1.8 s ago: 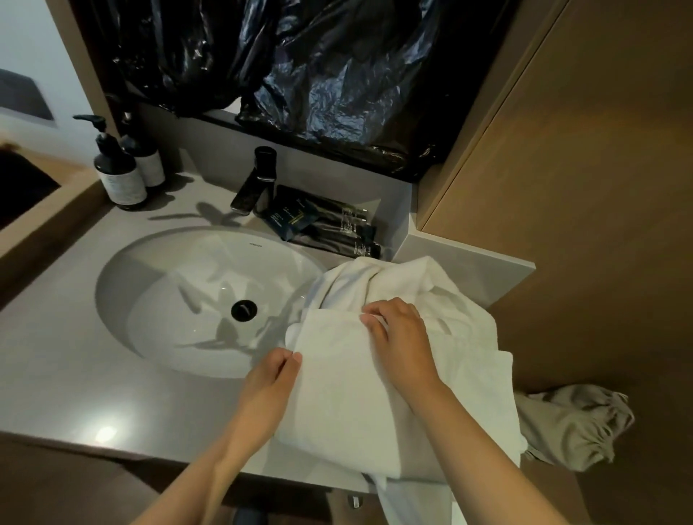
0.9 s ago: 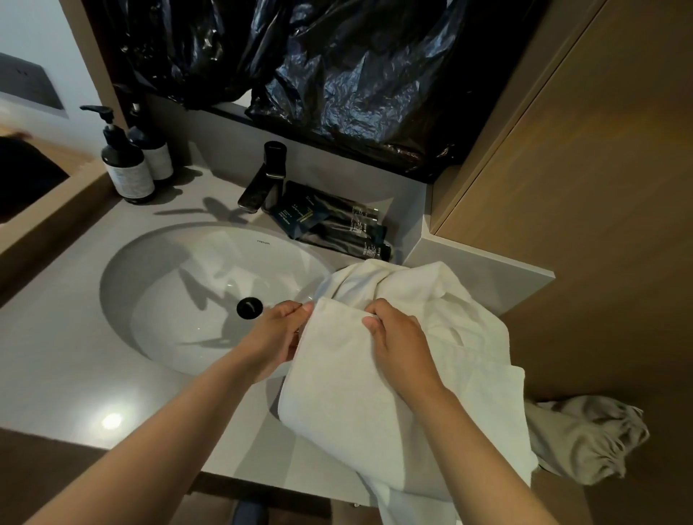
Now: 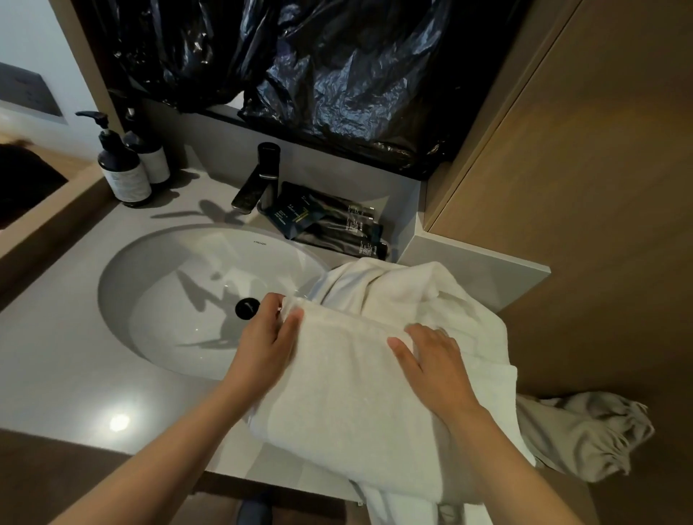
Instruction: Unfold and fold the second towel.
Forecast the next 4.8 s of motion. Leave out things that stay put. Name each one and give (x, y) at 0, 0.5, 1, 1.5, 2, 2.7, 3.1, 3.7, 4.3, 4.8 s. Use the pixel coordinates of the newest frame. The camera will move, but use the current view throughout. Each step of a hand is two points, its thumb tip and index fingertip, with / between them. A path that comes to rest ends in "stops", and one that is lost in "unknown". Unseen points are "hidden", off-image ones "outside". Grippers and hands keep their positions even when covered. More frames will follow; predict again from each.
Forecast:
folded white hand towel: (357, 401) (366, 402) (388, 408) (410, 412) (432, 351) (450, 351) (424, 359) (416, 377) (394, 373) (522, 426)
left hand: (296, 306)/(291, 312) (329, 343)/(319, 345) (330, 341)/(314, 307) (403, 330)/(392, 321) (433, 288)/(416, 277) (434, 373)/(428, 365) (432, 434)/(426, 428) (438, 328)/(424, 286) (456, 318)/(429, 295) outside/(612, 296)
right hand: (394, 336)/(398, 333) (411, 326)/(426, 349) (447, 351)/(442, 350) (479, 376)/(480, 367) (538, 306)/(544, 310) (538, 359)/(535, 353) (510, 421)/(505, 408) (483, 401)/(472, 428) (479, 404)/(466, 414) outside

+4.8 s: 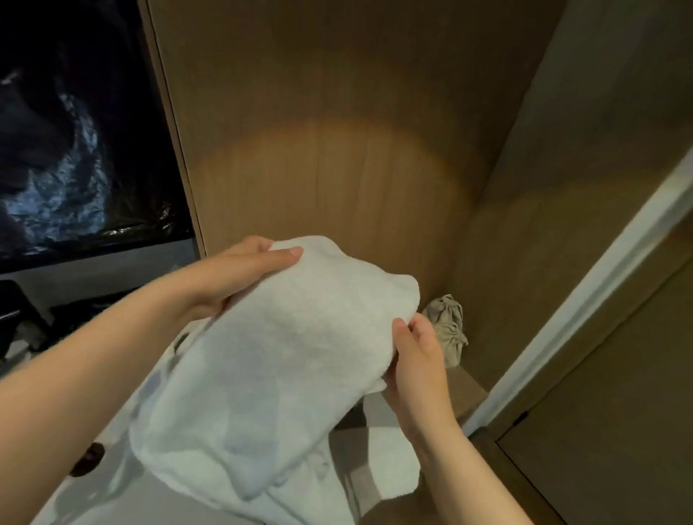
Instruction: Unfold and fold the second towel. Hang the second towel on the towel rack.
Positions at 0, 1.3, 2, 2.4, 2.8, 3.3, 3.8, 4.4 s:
folded white hand towel: (281, 363) outside outside outside outside outside outside outside
left hand: (311, 252)/(294, 252) outside outside outside outside outside outside outside
right hand: (399, 318)/(386, 309) outside outside outside outside outside outside outside

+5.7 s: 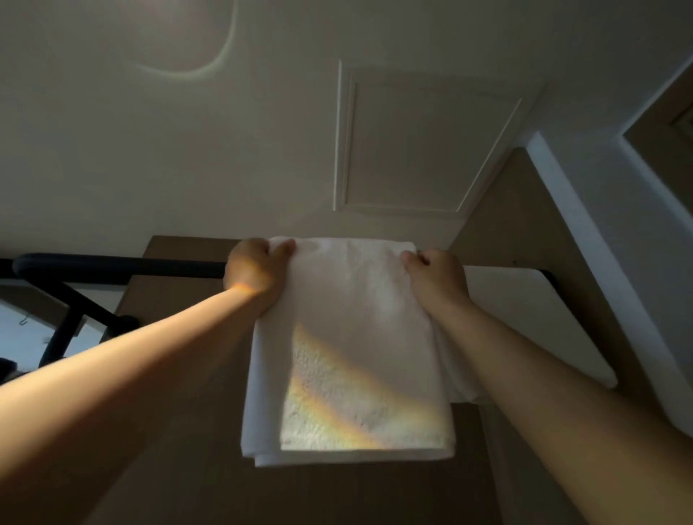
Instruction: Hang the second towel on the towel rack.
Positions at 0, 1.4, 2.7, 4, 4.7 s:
folded white hand towel: (349, 346) (350, 364) (343, 324) (339, 321) (338, 321)
left hand: (287, 237)/(276, 272) (296, 301)/(286, 312) (323, 310)/(279, 291) (306, 360)/(303, 363) (306, 372)/(294, 378)
right hand: (406, 251)/(414, 279) (397, 312)/(403, 325) (378, 311)/(409, 281) (389, 369)/(386, 367) (395, 375)/(406, 381)

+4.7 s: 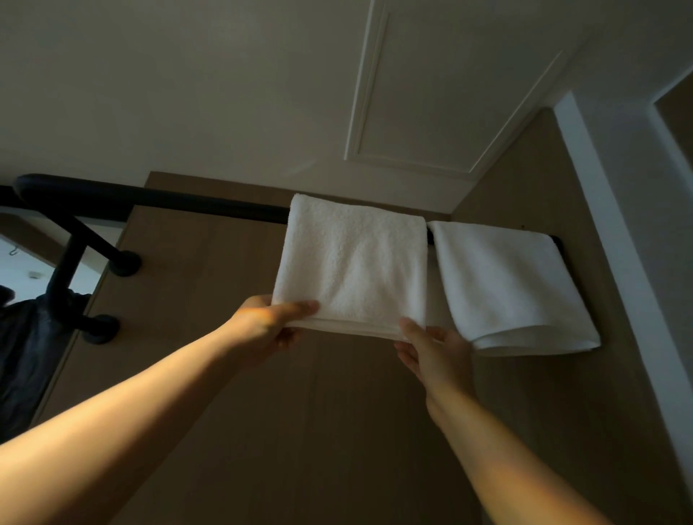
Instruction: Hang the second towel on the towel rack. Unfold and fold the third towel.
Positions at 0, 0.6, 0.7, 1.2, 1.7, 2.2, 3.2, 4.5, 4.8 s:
folded white hand towel: (353, 267) (349, 272) (349, 272) (353, 273) (369, 274) (366, 269) hidden hidden hidden
left hand: (322, 312)/(308, 317) (319, 312)/(310, 315) (319, 312)/(310, 315) (325, 313)/(319, 319) (339, 315)/(329, 318) (332, 313)/(321, 322) outside unknown
right hand: (403, 321)/(412, 328) (344, 224)/(354, 196) (329, 215)/(345, 194) (330, 221)/(356, 210) (366, 224)/(391, 219) (386, 309)/(408, 265) outside unknown

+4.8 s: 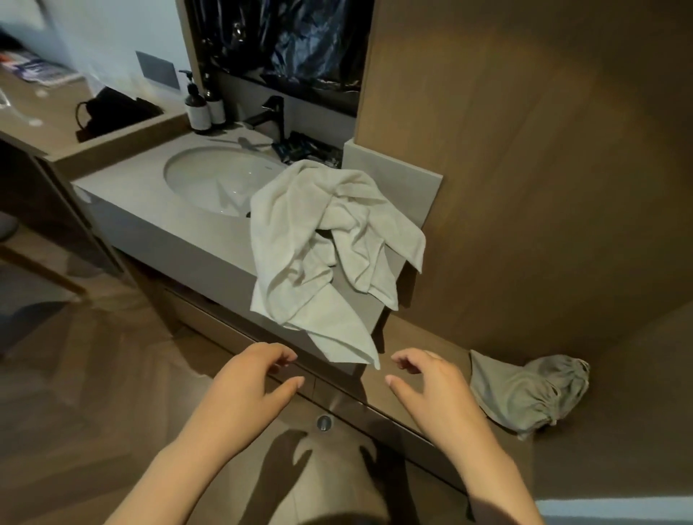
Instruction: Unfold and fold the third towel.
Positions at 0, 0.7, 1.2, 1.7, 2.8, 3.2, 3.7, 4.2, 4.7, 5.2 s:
crumpled white towel: (352, 222) (352, 222) (352, 222) (352, 222) (360, 197) (362, 136) (363, 71) (320, 176) (340, 158) (360, 69)
left hand: (305, 377)/(304, 353) (255, 240)/(255, 232) (301, 202)/(300, 194) (333, 192)/(337, 188) (355, 147)/(341, 154) (363, 47)/(351, 62) outside (321, 125)/(321, 130) (314, 129)/(309, 136) outside
right hand: (385, 372)/(386, 350) (334, 240)/(337, 231) (352, 214)/(359, 209) (360, 213)/(369, 218) (389, 190)/(381, 204) (425, 67)/(415, 87) outside (323, 151)/(333, 145) (368, 108)/(366, 118) (418, 21)/(417, 34)

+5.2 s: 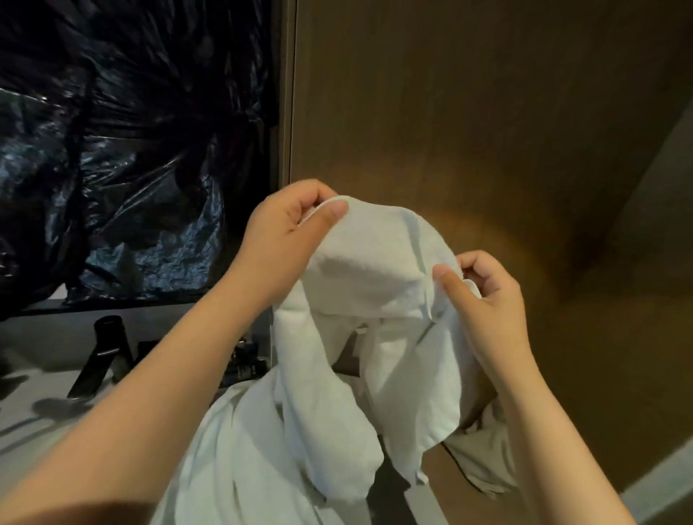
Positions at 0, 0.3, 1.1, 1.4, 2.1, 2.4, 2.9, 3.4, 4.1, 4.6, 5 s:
crumpled white towel: (374, 319) (354, 408) (316, 447) (322, 439) (339, 436) (339, 442) (321, 441) (317, 444) (319, 444) (285, 447) (289, 376)
left hand: (340, 200)/(335, 219) (305, 363)/(302, 360) (263, 434)/(258, 460) (282, 373)/(289, 382) (293, 397)/(285, 373) (292, 493)/(283, 450) (264, 457)/(243, 471) (285, 495)/(283, 457) (266, 440)/(266, 447) (256, 367)/(264, 370) (228, 251)/(240, 260)
right hand: (437, 262)/(438, 272) (390, 378)/(403, 355) (316, 442)/(338, 455) (352, 398)/(373, 427) (386, 403)/(402, 380) (367, 426)/(365, 409) (344, 436)/(337, 425) (343, 444)/(338, 433) (356, 445)/(348, 436) (289, 375)/(282, 352) (330, 324)/(342, 346)

